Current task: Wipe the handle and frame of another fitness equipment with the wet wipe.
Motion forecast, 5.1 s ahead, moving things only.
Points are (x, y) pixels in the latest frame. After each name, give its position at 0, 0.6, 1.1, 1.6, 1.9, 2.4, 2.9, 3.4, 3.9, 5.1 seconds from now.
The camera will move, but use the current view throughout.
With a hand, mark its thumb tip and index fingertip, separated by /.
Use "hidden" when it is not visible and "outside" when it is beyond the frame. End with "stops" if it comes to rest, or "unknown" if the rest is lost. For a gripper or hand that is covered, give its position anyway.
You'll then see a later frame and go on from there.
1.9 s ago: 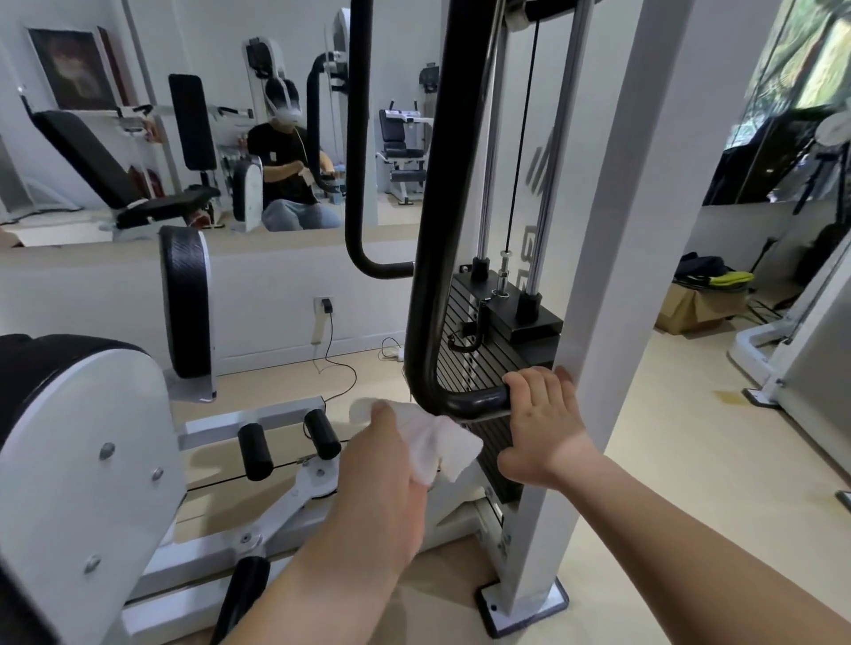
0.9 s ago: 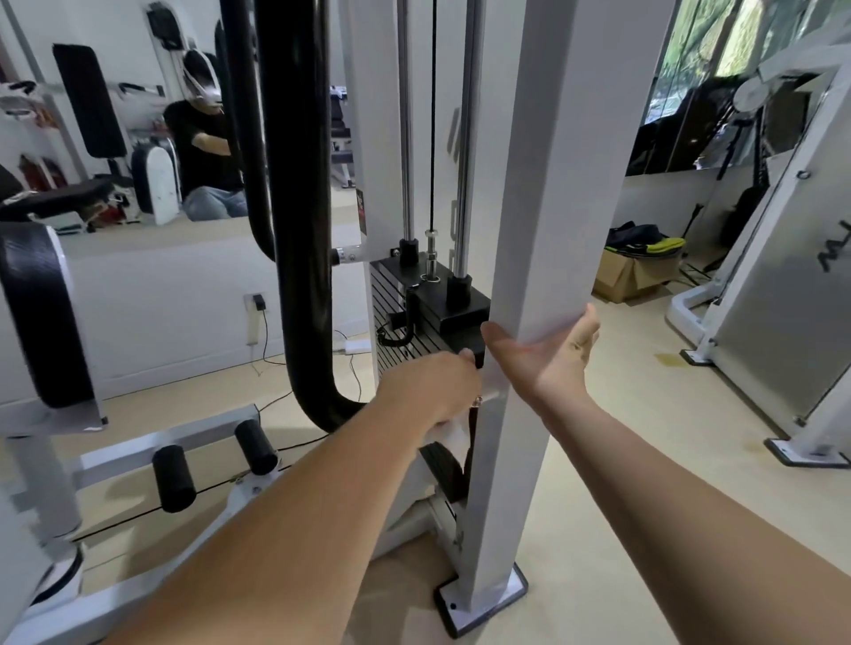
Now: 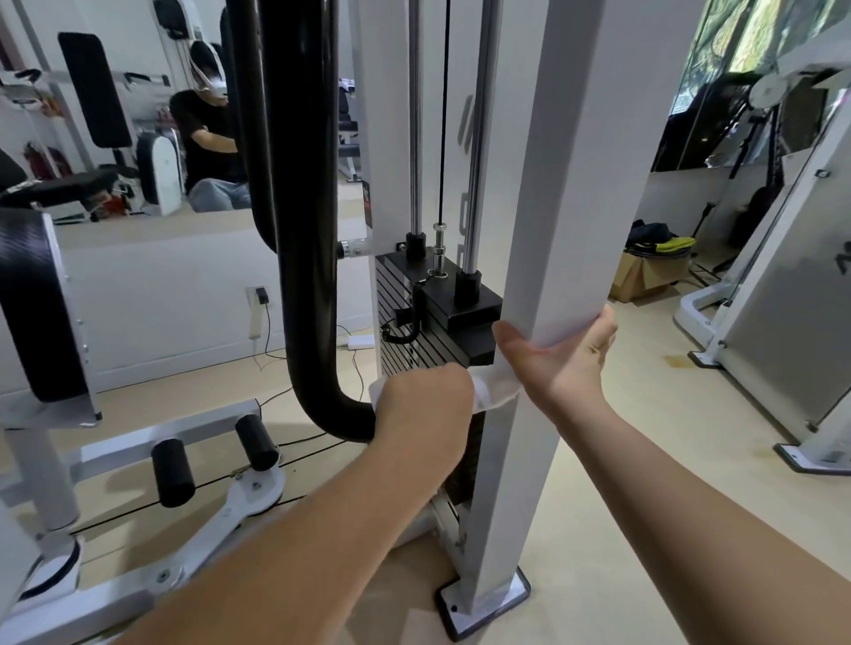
white wet wipe: (481, 388) (482, 394) (486, 377) (486, 387) (441, 426) (490, 391) outside hidden hidden hidden
left hand: (429, 410)/(447, 395) (441, 427)/(443, 389) (456, 419)/(454, 405) (449, 401)/(451, 393) (473, 437)/(455, 429) (442, 405)/(450, 377) (338, 620)/(357, 565) unknown
right hand: (500, 323)/(589, 297) (499, 323)/(588, 297) (500, 323)/(591, 300) (500, 325)/(589, 300) (500, 324)/(592, 302) (498, 328)/(592, 305) (465, 430)/(467, 459) unknown

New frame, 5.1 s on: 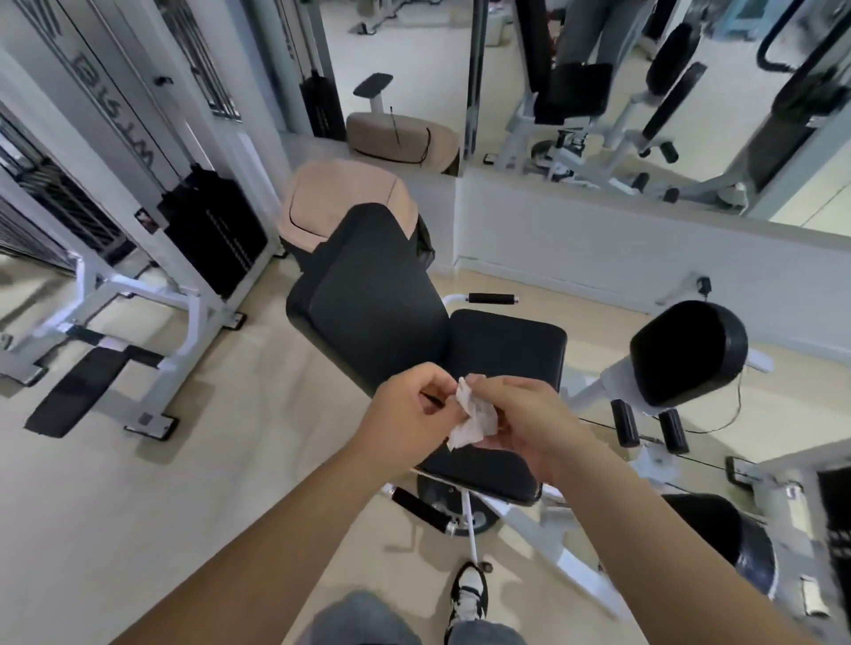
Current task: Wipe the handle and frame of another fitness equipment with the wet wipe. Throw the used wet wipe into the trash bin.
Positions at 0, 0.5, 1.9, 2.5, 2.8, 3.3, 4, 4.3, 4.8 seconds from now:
white wet wipe: (471, 416) (364, 238) (340, 208) hidden hidden hidden hidden hidden hidden
left hand: (469, 401)/(461, 399) (360, 226)/(357, 214) (328, 211)/(341, 217) (352, 233)/(347, 241) (351, 208)/(345, 210) (339, 148)/(336, 154) outside outside unknown
right hand: (468, 381)/(462, 399) (386, 229)/(386, 236) (352, 193)/(351, 197) (358, 218)/(354, 221) (361, 193)/(357, 196) (339, 129)/(344, 130) outside outside unknown

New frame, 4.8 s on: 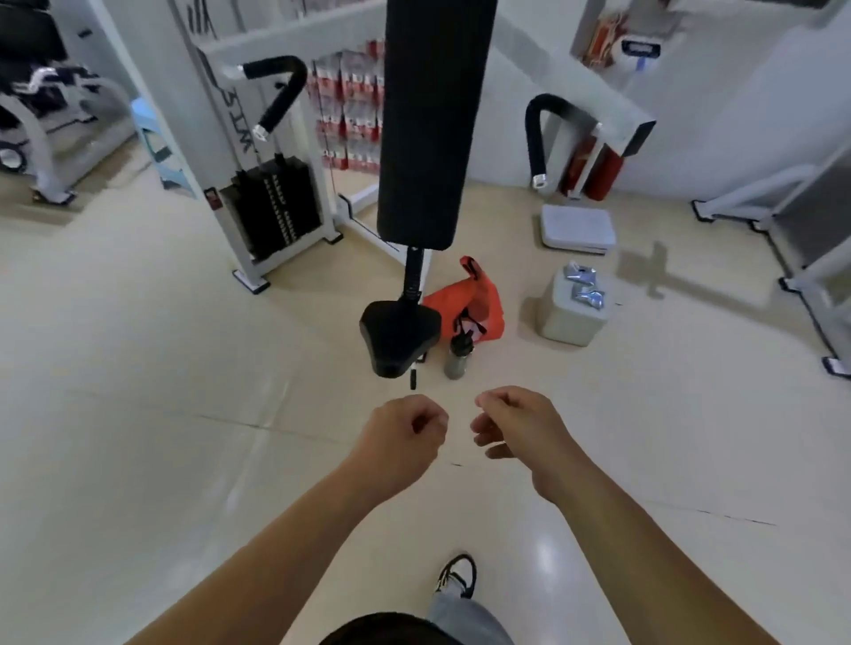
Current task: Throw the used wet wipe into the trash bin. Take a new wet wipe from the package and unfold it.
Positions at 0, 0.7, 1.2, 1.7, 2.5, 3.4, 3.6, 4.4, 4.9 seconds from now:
left hand: (437, 421)/(447, 432) (621, 243)/(626, 245) (699, 227)/(706, 225) (626, 280)/(623, 282) (585, 286)/(583, 281) (588, 298)/(589, 296) (592, 300)/(589, 296) (604, 282)/(598, 285) (603, 286)/(602, 291)
right hand: (485, 401)/(478, 409) (642, 239)/(634, 244) (733, 218)/(724, 224) (656, 279)/(651, 281) (605, 292)/(605, 301) (602, 298)/(605, 309) (599, 298)/(603, 300) stops

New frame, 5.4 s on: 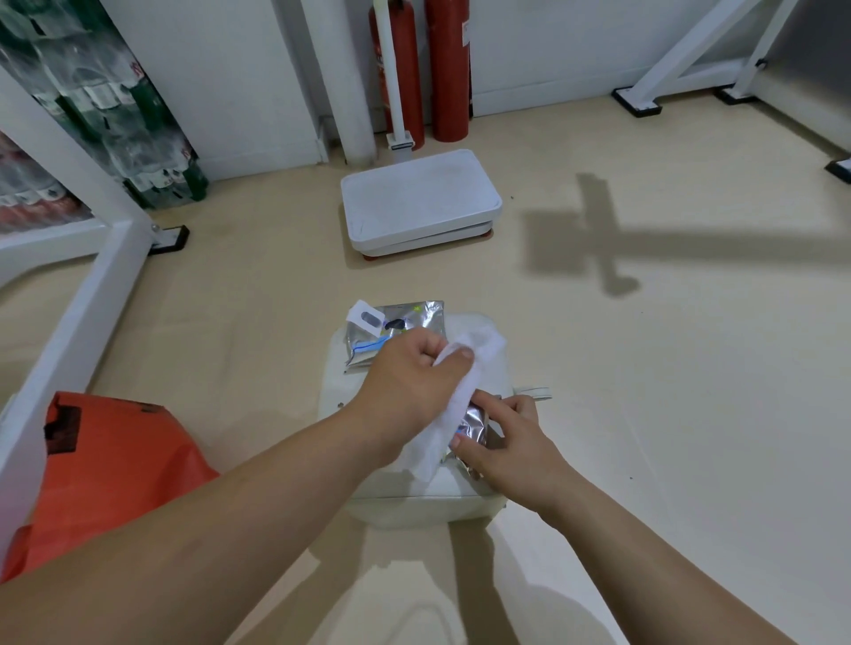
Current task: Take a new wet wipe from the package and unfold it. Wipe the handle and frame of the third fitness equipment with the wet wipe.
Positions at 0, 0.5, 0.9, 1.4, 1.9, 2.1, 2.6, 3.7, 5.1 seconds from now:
white wet wipe: (455, 392) (532, 372) hidden hidden hidden hidden hidden hidden hidden
silver and blue wet wipe packet: (467, 430) (421, 393) (421, 393) (421, 393) (421, 393) (421, 393) hidden hidden hidden
left hand: (466, 344)/(452, 365) (527, 297)/(536, 321) unknown
right hand: (453, 433)/(456, 388) (588, 311)/(551, 338) unknown

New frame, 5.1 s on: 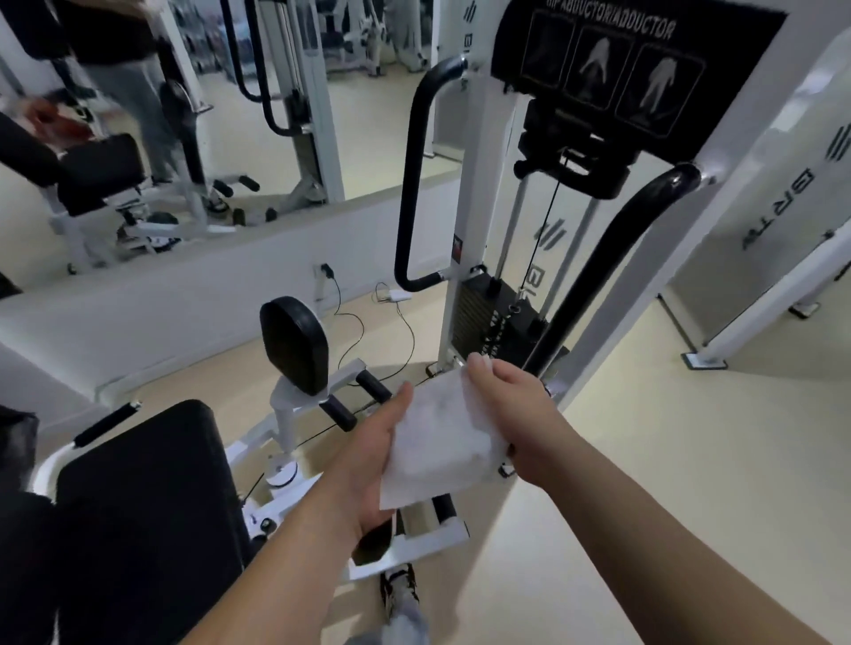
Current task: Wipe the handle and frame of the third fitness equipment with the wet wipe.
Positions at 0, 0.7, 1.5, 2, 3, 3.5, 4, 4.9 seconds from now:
white wet wipe: (443, 436) (447, 203) (407, 36) (449, 67) (445, 66) (444, 89) (445, 73) (461, 72)
left hand: (412, 384)/(440, 404) (433, 195)/(444, 186) (430, 37)/(427, 68) (451, 94)/(452, 85) (441, 95)/(441, 77) (473, 81)/(457, 72) (450, 110)/(437, 88) (445, 78)/(446, 69)
right hand: (470, 355)/(458, 386) (430, 135)/(433, 142) (457, 81)/(461, 71) (464, 63)/(468, 68) (477, 62)/(487, 55) stops

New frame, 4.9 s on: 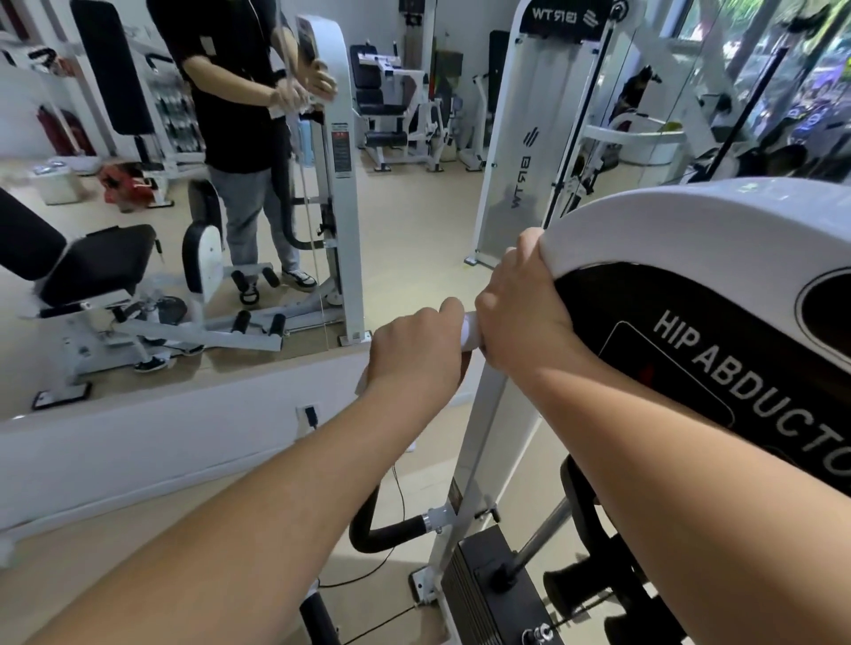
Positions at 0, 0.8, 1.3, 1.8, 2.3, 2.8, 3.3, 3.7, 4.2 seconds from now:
white wet wipe: (468, 331) (428, 355) (379, 366) (384, 396) (463, 338) (455, 319) (393, 387) (407, 344) (407, 333)
left hand: (440, 336)/(443, 325) (451, 371)/(434, 362) (449, 334)/(458, 309) (418, 388)/(401, 384) (443, 347)/(444, 316) (449, 301)/(447, 328) (402, 378)/(387, 350) (410, 327)/(429, 327) (416, 305)/(440, 318)
right hand: (495, 316)/(511, 305) (494, 316)/(516, 307) (497, 318)/(511, 303) (498, 320)/(517, 308) (495, 321)/(516, 307) (500, 319)/(520, 316) (496, 318)/(515, 316) (497, 319)/(518, 315) (485, 334)/(499, 297)

